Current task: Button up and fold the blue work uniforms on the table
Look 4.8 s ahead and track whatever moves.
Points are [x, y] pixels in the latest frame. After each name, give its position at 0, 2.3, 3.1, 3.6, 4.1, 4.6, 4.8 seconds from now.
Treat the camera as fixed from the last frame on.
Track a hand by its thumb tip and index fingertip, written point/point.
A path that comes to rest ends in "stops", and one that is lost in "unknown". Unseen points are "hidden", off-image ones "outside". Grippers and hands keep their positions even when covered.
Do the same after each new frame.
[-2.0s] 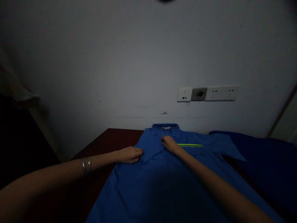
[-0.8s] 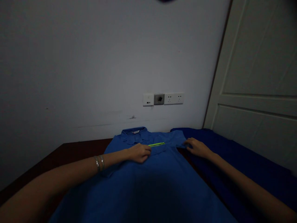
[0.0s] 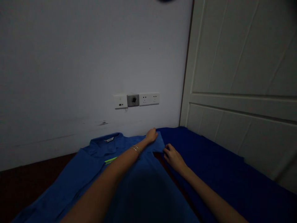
light blue short-sleeved work shirt: [118, 183] [104, 207] [105, 206] [104, 207] [107, 203] [109, 198] [109, 196]
left hand: [157, 133]/[156, 131] [111, 157]/[113, 155] [112, 160]/[114, 156] [109, 165]/[114, 159] [128, 155]/[129, 146] [136, 151]/[134, 144] [136, 152]/[134, 144]
right hand: [166, 153]/[163, 152] [137, 176]/[137, 178] [140, 171]/[140, 174] [141, 176]/[138, 181] [144, 179]/[136, 180] [143, 169]/[135, 169] [135, 176]/[133, 163]

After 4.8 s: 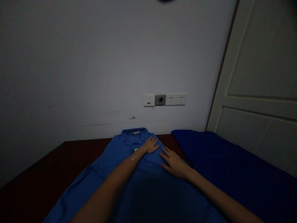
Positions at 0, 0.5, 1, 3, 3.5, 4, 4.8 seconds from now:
light blue short-sleeved work shirt: [138, 175] [139, 174] [140, 175] outside hidden [144, 201] [137, 177]
right hand: [162, 165]/[159, 154] [164, 171]/[159, 160] [165, 171]/[161, 161] unknown

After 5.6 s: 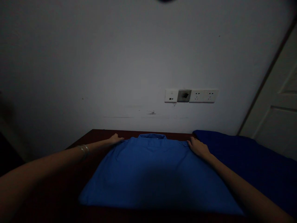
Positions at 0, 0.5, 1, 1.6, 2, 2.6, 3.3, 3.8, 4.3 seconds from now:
light blue short-sleeved work shirt: [155, 167] [157, 166] [156, 170] [156, 170] [157, 170] [156, 173] [154, 175] stops
right hand: [188, 141]/[190, 139] [195, 139]/[194, 141] [192, 144]/[194, 145] [190, 143]/[194, 143] [199, 158]/[199, 154] [234, 207]/[230, 196] [236, 210]/[235, 213] [245, 215]/outside [241, 207]/[236, 204]

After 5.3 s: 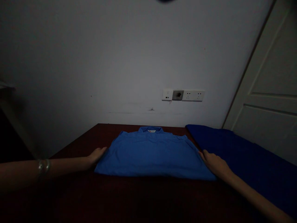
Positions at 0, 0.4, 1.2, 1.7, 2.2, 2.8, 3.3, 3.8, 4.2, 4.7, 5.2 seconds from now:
left hand: [107, 148]/[107, 155] [105, 149]/[105, 153] [122, 134]/[118, 137] [124, 134]/[121, 135] [120, 142]/[118, 144] [98, 173]/[100, 171] [96, 174]/[96, 178] [137, 153]/[137, 150] unknown
right hand: [200, 154]/[203, 158] [206, 157]/[209, 160] [186, 139]/[190, 143] [186, 138]/[189, 138] [190, 143]/[194, 143] [219, 176]/[207, 163] [225, 179]/[212, 167] [175, 160]/[172, 149] [162, 142]/[162, 137] [181, 136]/[182, 136] [181, 134]/[177, 129]

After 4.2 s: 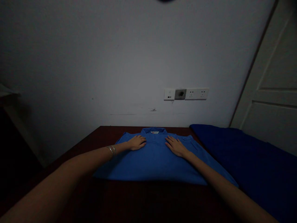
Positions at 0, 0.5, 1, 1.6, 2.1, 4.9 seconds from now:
light blue short-sleeved work shirt: [156, 155] [157, 156] [156, 155] [157, 154] [157, 154] [157, 127]
right hand: [166, 144]/[166, 138] [186, 137]/[187, 136] [185, 134]/[181, 130] [174, 134]/[175, 130] [145, 164]/[146, 153] [198, 140]/[193, 144]

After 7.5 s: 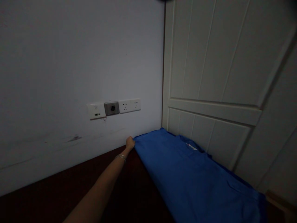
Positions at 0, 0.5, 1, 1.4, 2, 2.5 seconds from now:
light blue short-sleeved work shirt: [190, 177] [188, 176] [179, 192] stops
left hand: [133, 141]/[134, 139] [132, 140]/[132, 138] [116, 147]/[117, 145] [66, 182]/[72, 176] [41, 209]/[51, 200] [44, 210]/[51, 201]

